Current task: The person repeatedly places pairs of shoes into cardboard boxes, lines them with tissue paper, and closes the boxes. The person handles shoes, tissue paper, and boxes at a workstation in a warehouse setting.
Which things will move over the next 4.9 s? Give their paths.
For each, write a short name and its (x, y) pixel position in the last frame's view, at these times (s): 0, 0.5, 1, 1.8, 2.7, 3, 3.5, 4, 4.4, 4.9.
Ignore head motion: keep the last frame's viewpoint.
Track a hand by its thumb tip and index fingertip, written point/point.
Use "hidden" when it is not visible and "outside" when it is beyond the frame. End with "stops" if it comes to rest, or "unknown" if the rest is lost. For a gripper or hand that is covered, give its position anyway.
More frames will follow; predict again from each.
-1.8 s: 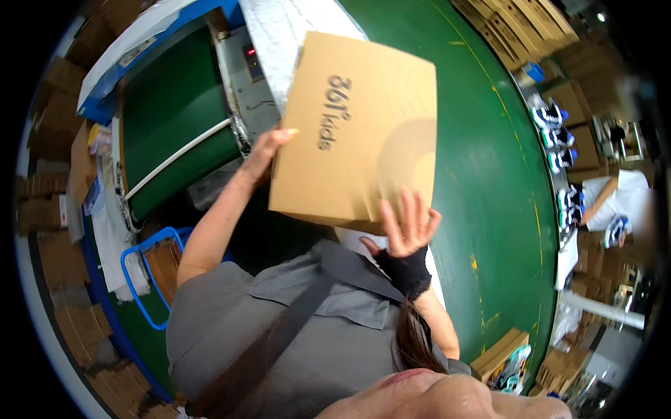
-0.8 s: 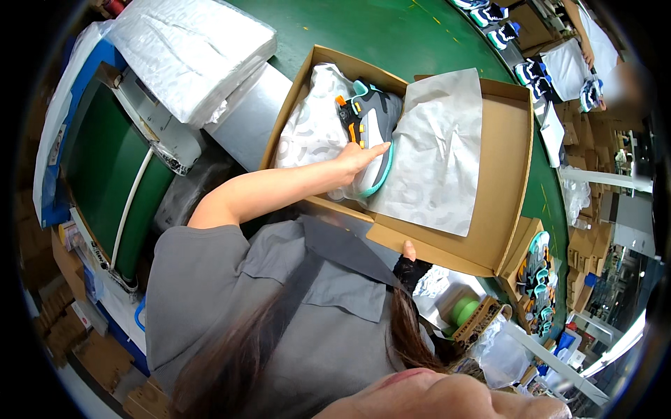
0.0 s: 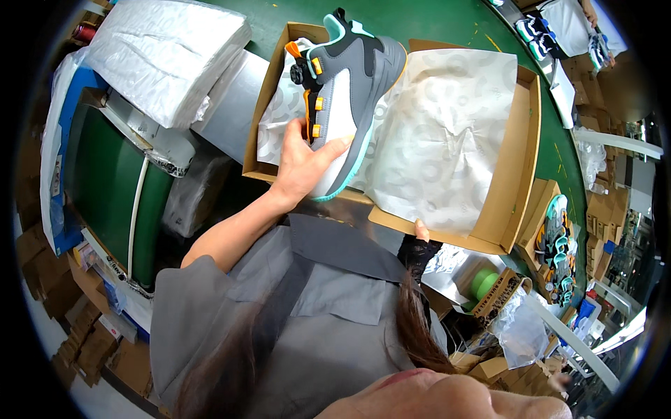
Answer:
361 kids cardboard shoe box: (390, 141) (394, 144) (391, 135) (388, 137) (388, 137) (388, 137) (388, 137) (396, 114) (360, 114) (371, 108)
gray and teal sneaker: (346, 103) (312, 111) (292, 114) (319, 134) (366, 164) (363, 204) (340, 118) (373, 111) hidden hidden
left hand: (348, 141)/(317, 128) (312, 147)/(290, 137) (301, 162)/(263, 142) (308, 188)/(276, 154) (302, 224)/(289, 176) (296, 223)/(285, 177) (330, 175)/(321, 148) (383, 127)/(376, 135) (309, 13)/(305, 24) (317, 51)/(321, 56)
right hand: (433, 218)/(425, 204) (434, 217)/(424, 202) (434, 212)/(422, 196) (399, 173)/(409, 144) (399, 197)/(454, 158) (357, 210)/(415, 150) (387, 220)/(422, 173) (424, 196)/(429, 189) (396, 195)/(385, 178) (408, 180)/(401, 163)

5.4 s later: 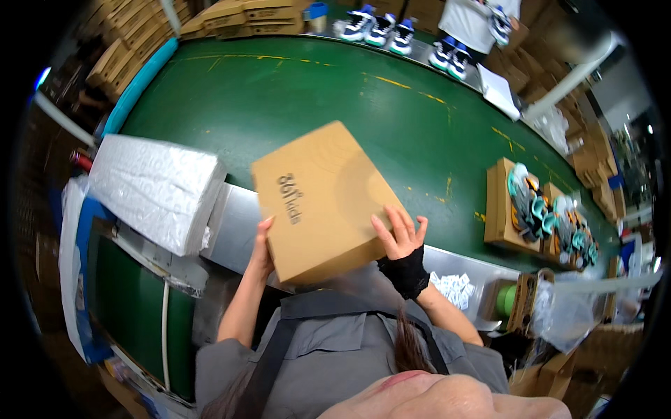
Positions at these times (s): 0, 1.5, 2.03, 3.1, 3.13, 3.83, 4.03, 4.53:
361 kids cardboard shoe box: (508, 207) (508, 207) (508, 207) (426, 186) (428, 185) (408, 179) stops
gray and teal sneaker: (523, 202) (472, 211) (355, 282) stops
gray and teal sneaker: (539, 205) (501, 205) (382, 258) (371, 253) stops
small white desiccant packet: hidden hidden hidden (432, 281) (431, 279) (414, 188) (397, 173) (397, 173)
white patterned tissue paper: hidden hidden hidden hidden hidden (161, 183) (159, 175) (187, 168)
left hand: (267, 217)/(288, 215) (287, 207)/(287, 200) (398, 245)/(375, 249) (375, 227)/(364, 215) (375, 227)/(364, 215) (173, 201)/(168, 204) (182, 196)/(174, 199) (156, 158)/(162, 155)
right hand: (389, 239)/(378, 220) (486, 235)/(496, 220) (439, 225)/(439, 221) (434, 278)/(442, 271) (423, 279)/(434, 270) (396, 214)/(423, 189) (372, 229)/(388, 208) (352, 235)/(363, 216)

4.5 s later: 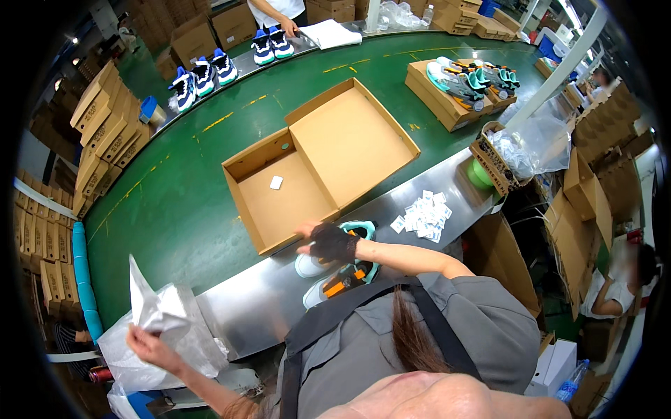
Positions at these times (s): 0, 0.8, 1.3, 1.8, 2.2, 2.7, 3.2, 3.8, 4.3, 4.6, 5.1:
361 kids cardboard shoe box: (317, 164) (317, 164) (317, 164) (317, 164) (317, 164) (317, 164) (317, 164) (308, 162) (270, 190) (223, 235) (184, 386)
gray and teal sneaker: (341, 284) (341, 284) (340, 285) (278, 183) hidden hidden hidden hidden hidden hidden hidden
gray and teal sneaker: (330, 251) (330, 251) (330, 251) (330, 251) (330, 251) (333, 246) (268, 213) (293, 176) hidden hidden hidden
white patterned tissue paper: (155, 314) (310, 171) (327, 160) (303, 164) (298, 160) (306, 173) (300, 164) (300, 164) hidden hidden hidden
left hand: (132, 327)/(133, 321) (253, 236)/(232, 226) (243, 227)/(252, 227) (219, 231)/(219, 229) (260, 189)/(268, 185) (299, 209)/(281, 186) (266, 222)/(258, 215) (249, 200)/(259, 198) (237, 210)/(251, 212) (193, 282)/(204, 266) (206, 342)/(211, 338)
right hand: (301, 253)/(296, 231) (450, 120)/(447, 123) (380, 281)/(372, 272) (303, 197)/(302, 188) (285, 234)/(282, 225) (355, 255)/(357, 240) (312, 235)/(307, 222) (344, 205)/(345, 189) (325, 211)/(304, 197) (330, 229)/(313, 205) (399, 177)/(398, 159)

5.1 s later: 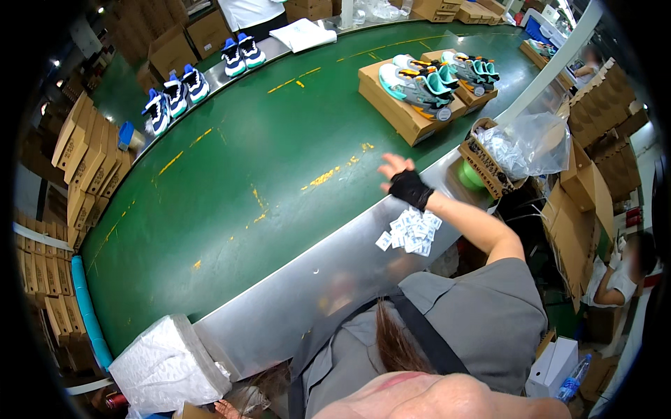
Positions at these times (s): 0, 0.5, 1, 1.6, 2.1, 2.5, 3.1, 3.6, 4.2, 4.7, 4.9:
361 kids cardboard shoe box: (407, 102) (407, 102) (407, 102) (407, 102) (385, 107) (322, 179) (301, 183) stops
gray and teal sneaker: (413, 90) (404, 91) (378, 154) (339, 290) stops
gray and teal sneaker: (426, 75) (419, 71) (405, 116) (314, 264) stops
small white desiccant packet: hidden hidden hidden hidden hidden hidden (430, 203) (301, 179) (248, 240) hidden hidden
white patterned tissue paper: hidden hidden hidden hidden hidden hidden (182, 374) (165, 364) (155, 339) (256, 206) (289, 194)
left hand: (211, 369)/(215, 364) (223, 385)/(227, 381) (237, 315)/(237, 311) (310, 239)/(300, 256) (353, 201)/(330, 173) (316, 226)/(306, 235) (206, 290)/(203, 284) (184, 358)/(179, 362) (140, 340)/(140, 337) (277, 212)/(254, 193) (242, 242)/(216, 228)
right hand: (384, 187)/(381, 169) (433, 109)/(429, 92) (417, 167)/(414, 150) (381, 170)/(377, 161) (392, 142)/(399, 113) (412, 184)/(408, 187) (431, 199)/(433, 199) (324, 158)/(324, 156) (266, 270)/(254, 250) (370, 128)/(370, 134) (431, 128)/(432, 131)

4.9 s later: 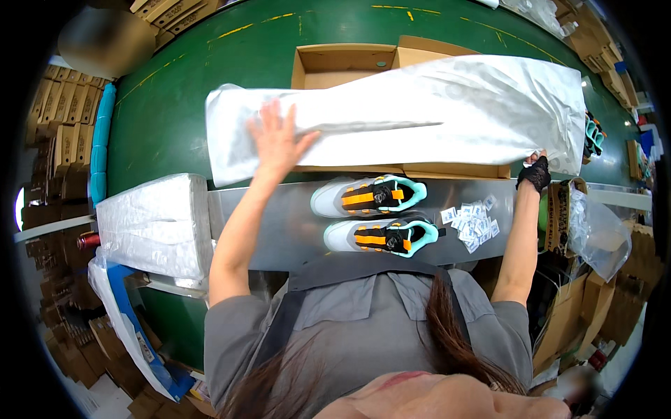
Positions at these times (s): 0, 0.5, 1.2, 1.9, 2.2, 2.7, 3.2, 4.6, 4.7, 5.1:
361 kids cardboard shoe box: (398, 110) (398, 110) (398, 110) (398, 110) (398, 110) (371, 105) (340, 108) hidden hidden (194, 367)
gray and teal sneaker: (381, 237) (380, 237) (371, 101) hidden hidden hidden hidden hidden hidden hidden
gray and teal sneaker: (368, 196) (368, 196) (368, 196) (368, 200) (366, 187) (343, 106) hidden hidden hidden hidden
white patterned tissue paper: (396, 117) (411, 121) (365, 111) (382, 102) (380, 95) (380, 95) hidden hidden hidden hidden
361 kids cardboard shoe box: (548, 107) (548, 107) (548, 107) (548, 107) (548, 107) (548, 107) (548, 107) (547, 116) (542, 119) (500, 121)
gray and teal sneaker: (590, 136) (590, 136) (590, 136) (590, 136) (590, 136) (590, 136) (590, 136) (590, 136) (590, 136) (490, 116)
gray and teal sneaker: (599, 132) (599, 132) (599, 132) (599, 132) (599, 132) (599, 132) (599, 132) (599, 132) (599, 132) (517, 120)
left hand: (310, 135)/(290, 107) (272, 122)/(276, 118) (239, 126)/(245, 140) (351, 146)/(342, 113) (353, 190)/(345, 141) (334, 100)/(338, 106) (296, 121)/(297, 123) (206, 248)/(219, 239) (206, 252)/(220, 242) (230, 222)/(242, 216)
right hand: (540, 148)/(538, 150) (421, 252)/(419, 236) (388, 112)/(392, 119) (397, 215)/(406, 202) (375, 215)/(381, 203) (394, 171)/(394, 175) (405, 167)/(386, 144) (533, 132)/(527, 139) (519, 137)/(514, 146) (500, 167)/(520, 138)

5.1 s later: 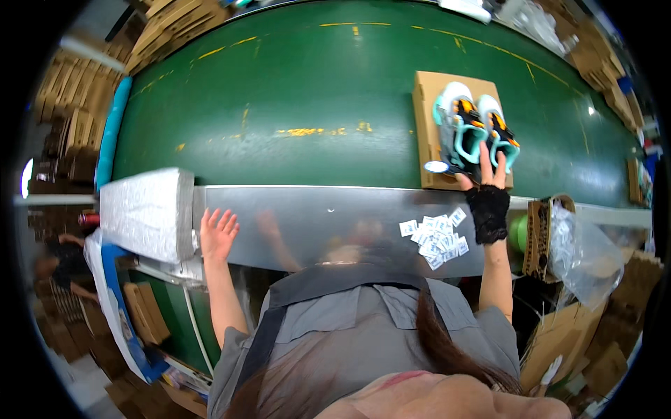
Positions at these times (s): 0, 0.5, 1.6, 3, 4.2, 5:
361 kids cardboard shoe box: (459, 130) (459, 130) (443, 133) (325, 122) stops
gray and teal sneaker: (459, 126) (409, 137) (316, 236) (316, 236) (316, 236) (327, 119)
gray and teal sneaker: (497, 132) (454, 127) (333, 205) stops
white patterned tissue paper: (145, 215) (145, 215) (145, 215) (142, 208) (386, 142) (361, 113)
left hand: (204, 214)/(217, 211) (208, 225)/(217, 223) (361, 175)/(350, 168) (118, 207)/(119, 207) (249, 140)/(247, 143) (273, 99)/(281, 95)
right hand: (459, 176)/(479, 144) (426, 176)/(442, 157) (485, 171)/(484, 164) (332, 182)/(341, 171) (476, 181)/(500, 174) (326, 135)/(331, 132)

